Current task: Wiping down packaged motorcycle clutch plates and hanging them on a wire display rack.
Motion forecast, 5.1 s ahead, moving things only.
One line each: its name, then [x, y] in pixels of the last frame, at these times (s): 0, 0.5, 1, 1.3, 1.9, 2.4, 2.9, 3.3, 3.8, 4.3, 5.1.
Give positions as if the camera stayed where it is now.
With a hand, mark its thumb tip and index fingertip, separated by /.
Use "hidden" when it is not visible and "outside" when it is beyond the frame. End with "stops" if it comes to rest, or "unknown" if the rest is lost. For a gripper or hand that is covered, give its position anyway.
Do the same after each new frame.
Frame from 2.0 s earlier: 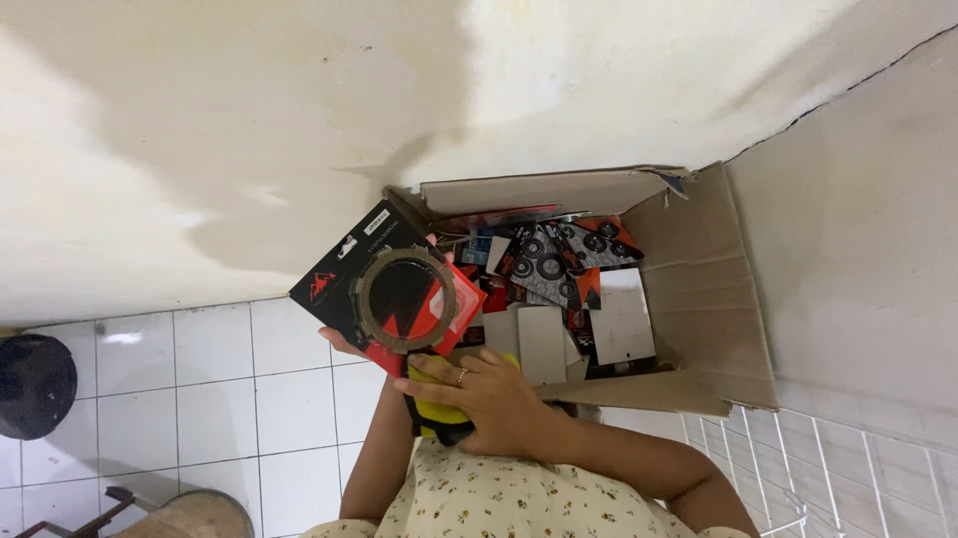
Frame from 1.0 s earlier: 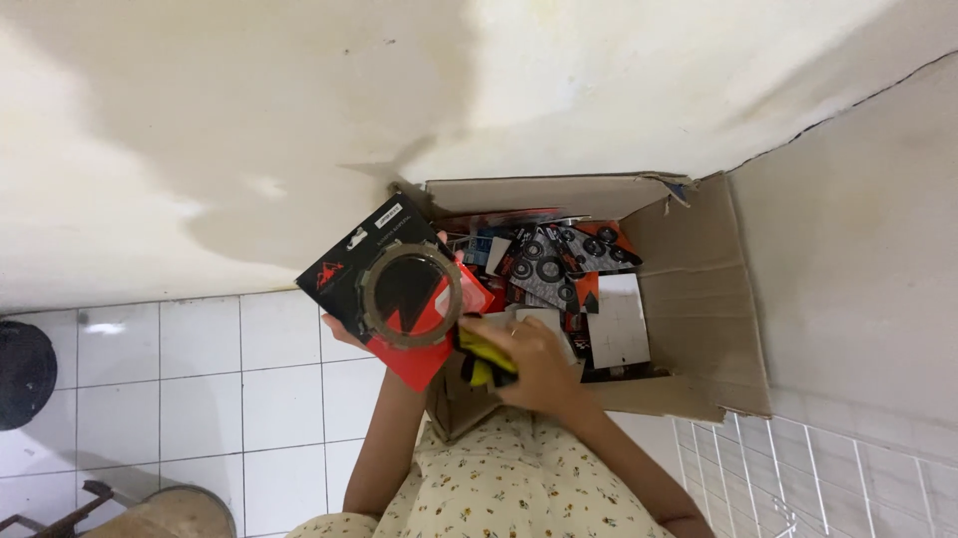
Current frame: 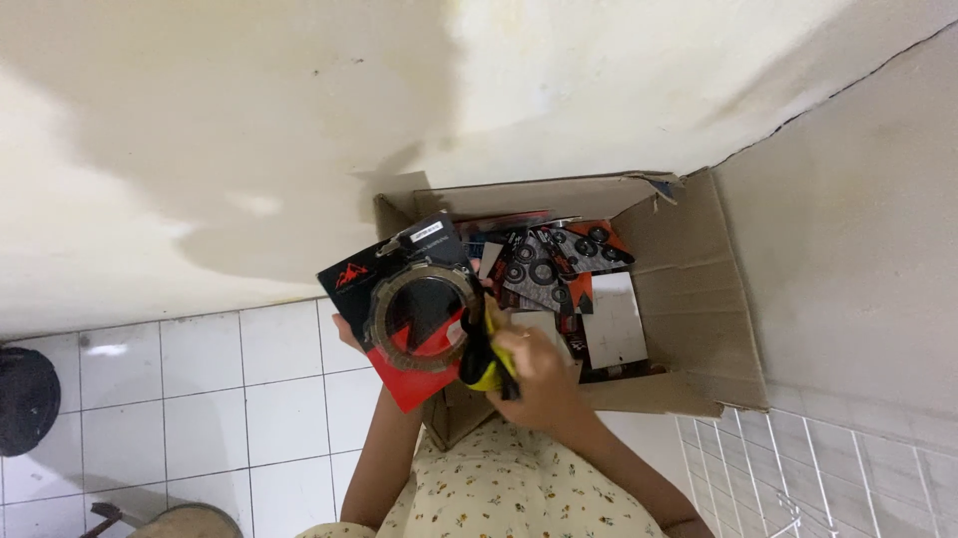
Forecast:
red and black clutch plate pack: [410, 308] [399, 309] [393, 309] [417, 312] [426, 314] [436, 317] [437, 324] [445, 323] [442, 326] [445, 323] [449, 321]
yellow and black cloth: [486, 356] [481, 366] [487, 372] [514, 346] [518, 341] [542, 330] [447, 390] [445, 376] [461, 394] [468, 384] [453, 360]
left hand: [340, 313]/[429, 247] [367, 304]/[420, 261] [371, 293]/[403, 268] [369, 291]/[394, 277] [352, 298]/[393, 276] [357, 302]/[394, 279] [359, 305]/[420, 268] [365, 307]/[424, 275] [368, 309]/[417, 281] [371, 308]/[416, 281] [379, 302]/[434, 280]
right hand: [486, 386]/[499, 337] [482, 397]/[486, 334] [491, 396]/[484, 336] [511, 361]/[510, 309] [521, 365]/[517, 304] [543, 354]/[545, 286] [467, 415]/[434, 366] [459, 403]/[437, 348] [468, 391]/[449, 359] [479, 394]/[455, 358] [471, 372]/[439, 348]

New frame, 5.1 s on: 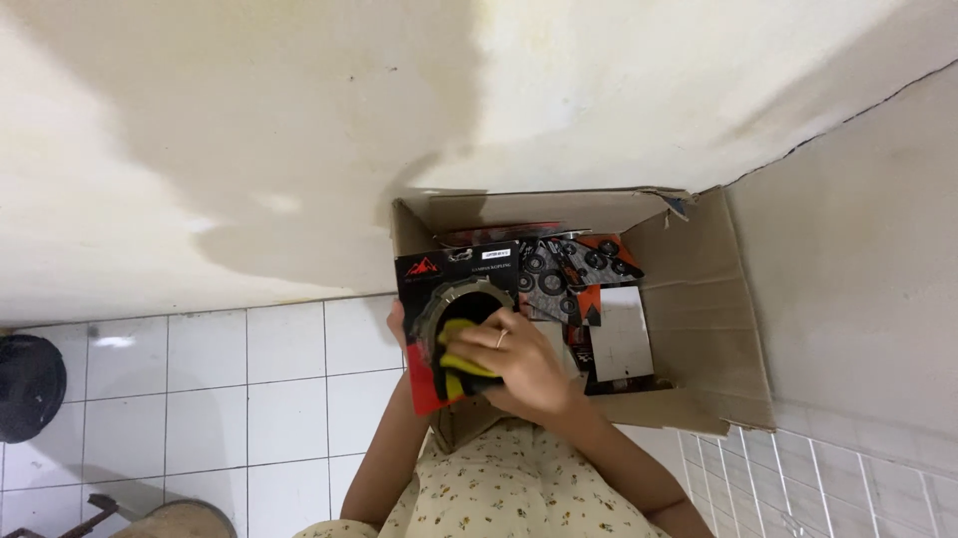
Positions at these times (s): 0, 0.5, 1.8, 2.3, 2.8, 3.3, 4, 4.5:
red and black clutch plate pack: [461, 323] [467, 323] [478, 347] [467, 340] [466, 339] [470, 345] [476, 347] [473, 338]
yellow and black cloth: [465, 360] [476, 356] [498, 303] [528, 305] [524, 310] [464, 326] [473, 302] [453, 343]
left hand: [393, 300]/[448, 281] [398, 305]/[451, 289] [449, 311]/[499, 310] [409, 309]/[454, 305] [401, 301]/[457, 287] [418, 302]/[467, 301] [439, 302]/[473, 302] [423, 302]/[474, 296]
right hand: [483, 373]/[453, 347] [478, 354]/[469, 324] [492, 310]/[492, 272] [533, 319]/[523, 277] [543, 333]/[520, 285] [477, 344]/[451, 306] [477, 309]/[461, 279] [468, 362]/[448, 324]

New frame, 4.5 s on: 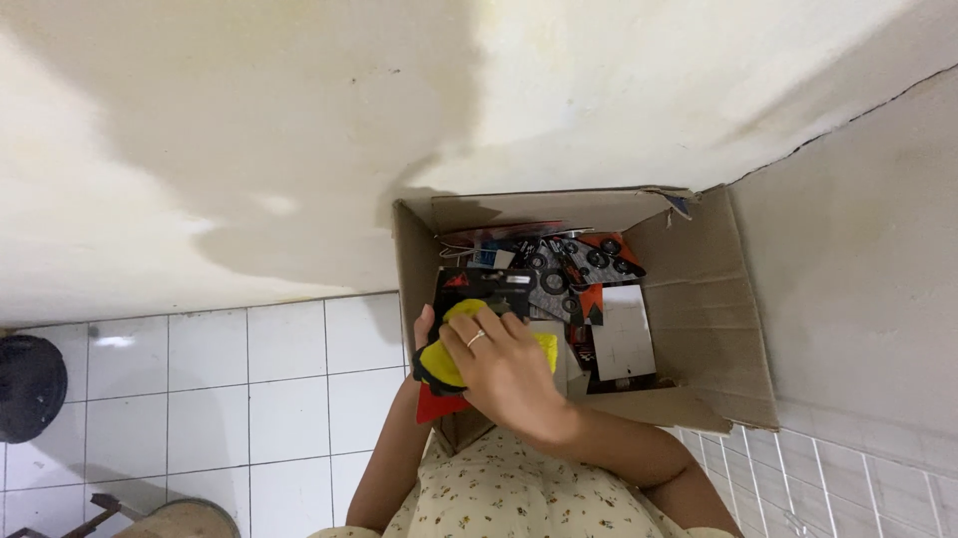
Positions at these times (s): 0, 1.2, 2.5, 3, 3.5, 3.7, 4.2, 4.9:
red and black clutch plate pack: [473, 341] [416, 321] [457, 343] [477, 361] [481, 359] [488, 351] [461, 328] [471, 333]
yellow and black cloth: [454, 347] [509, 373] [522, 307] [466, 330] [473, 331] [480, 358] [499, 373] [486, 359]
left hand: [423, 305]/[474, 298] [372, 325]/[426, 295] [392, 314]/[435, 293] [446, 317]/[476, 308] [436, 312]/[478, 307] [439, 309]/[491, 309] [397, 310]/[446, 282] [404, 325]/[468, 292]
right hand: [468, 366]/[449, 328] [496, 380]/[502, 345] [518, 309]/[521, 263] [471, 341]/[463, 297] [478, 341]/[474, 305] [479, 380]/[462, 346] [494, 372]/[488, 350] [482, 364]/[475, 335]

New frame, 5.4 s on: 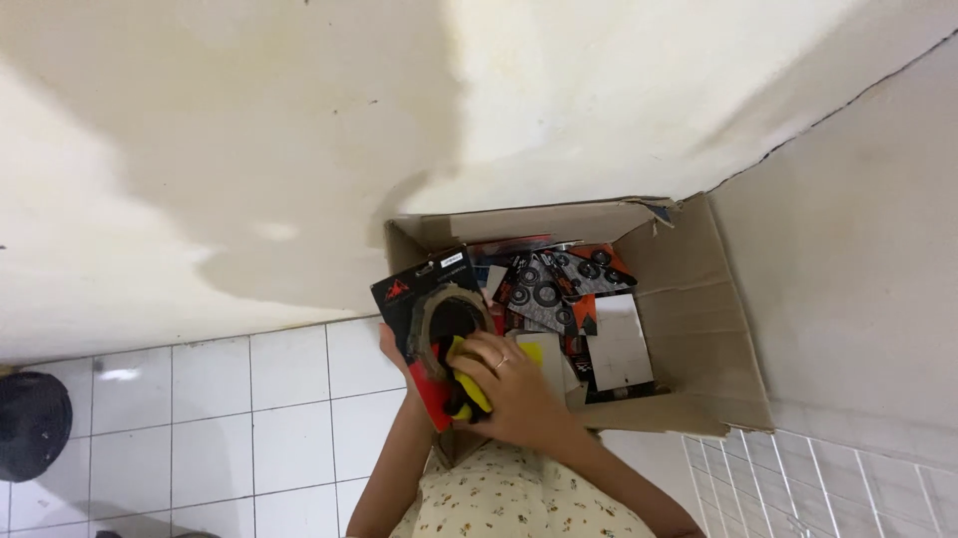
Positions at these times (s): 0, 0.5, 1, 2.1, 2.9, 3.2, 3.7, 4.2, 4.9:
red and black clutch plate pack: [442, 335] [497, 294] [447, 297] [442, 294] [460, 303] [494, 305] [489, 332] [481, 335] [481, 340]
yellow and black cloth: [470, 380] [533, 389] [582, 331] [493, 334] [455, 377] [437, 329] [453, 319] [504, 264] [497, 293]
left hand: [379, 321]/[452, 288] [436, 321]/[446, 307] [418, 316]/[436, 302] [411, 323]/[430, 304] [404, 333]/[437, 306] [443, 338]/[451, 312] [425, 336]/[446, 312] [460, 334]/[451, 325] [447, 330]/[462, 320]
right hand: [461, 418]/[455, 361] [532, 345]/[531, 327] [598, 340]/[592, 327] [489, 353]/[474, 321] [438, 373]/[429, 328] [421, 350]/[409, 304] [437, 321]/[432, 291] [498, 257]/[501, 226] [483, 307]/[492, 259]

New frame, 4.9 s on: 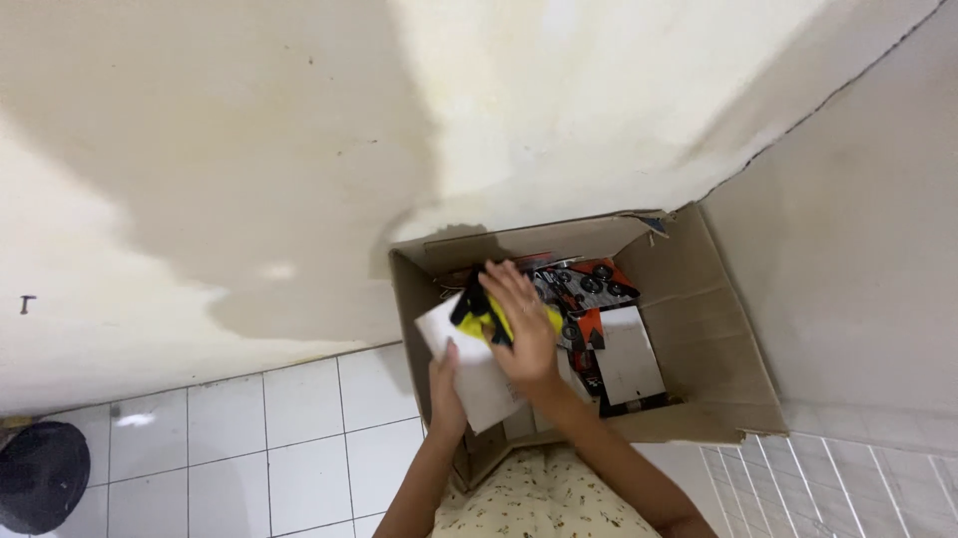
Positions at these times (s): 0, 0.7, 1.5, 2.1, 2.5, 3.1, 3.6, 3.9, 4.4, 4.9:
red and black clutch plate pack: [482, 359] [488, 327] [514, 336] [591, 456] outside outside outside outside outside outside
yellow and black cloth: [491, 311] [468, 381] [685, 409] stops
left hand: [448, 350]/[463, 340] [387, 356]/[446, 322] [471, 332]/[491, 316] [531, 391]/[539, 421] outside/[720, 537] outside outside outside outside outside
right hand: [480, 325]/[486, 278] [463, 404]/[441, 372] [545, 411]/[555, 350] outside/[631, 508] outside outside outside outside outside outside

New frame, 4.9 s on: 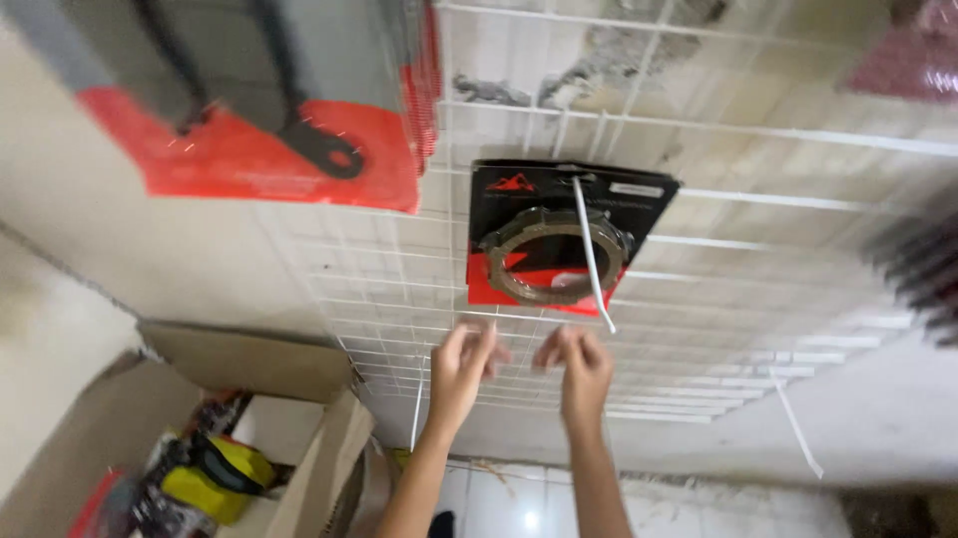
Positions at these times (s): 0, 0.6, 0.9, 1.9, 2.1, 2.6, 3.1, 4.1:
yellow and black cloth: [222, 475] [222, 475] [222, 475] [222, 475] [222, 475] [141, 523] outside outside
left hand: [491, 331]/[497, 339] outside outside outside outside outside outside outside
right hand: [564, 330]/[552, 344] [192, 529]/outside outside [149, 473]/[106, 428] [94, 509]/[70, 466] [172, 491]/[124, 493] [8, 532]/[29, 525] outside/[1, 535]

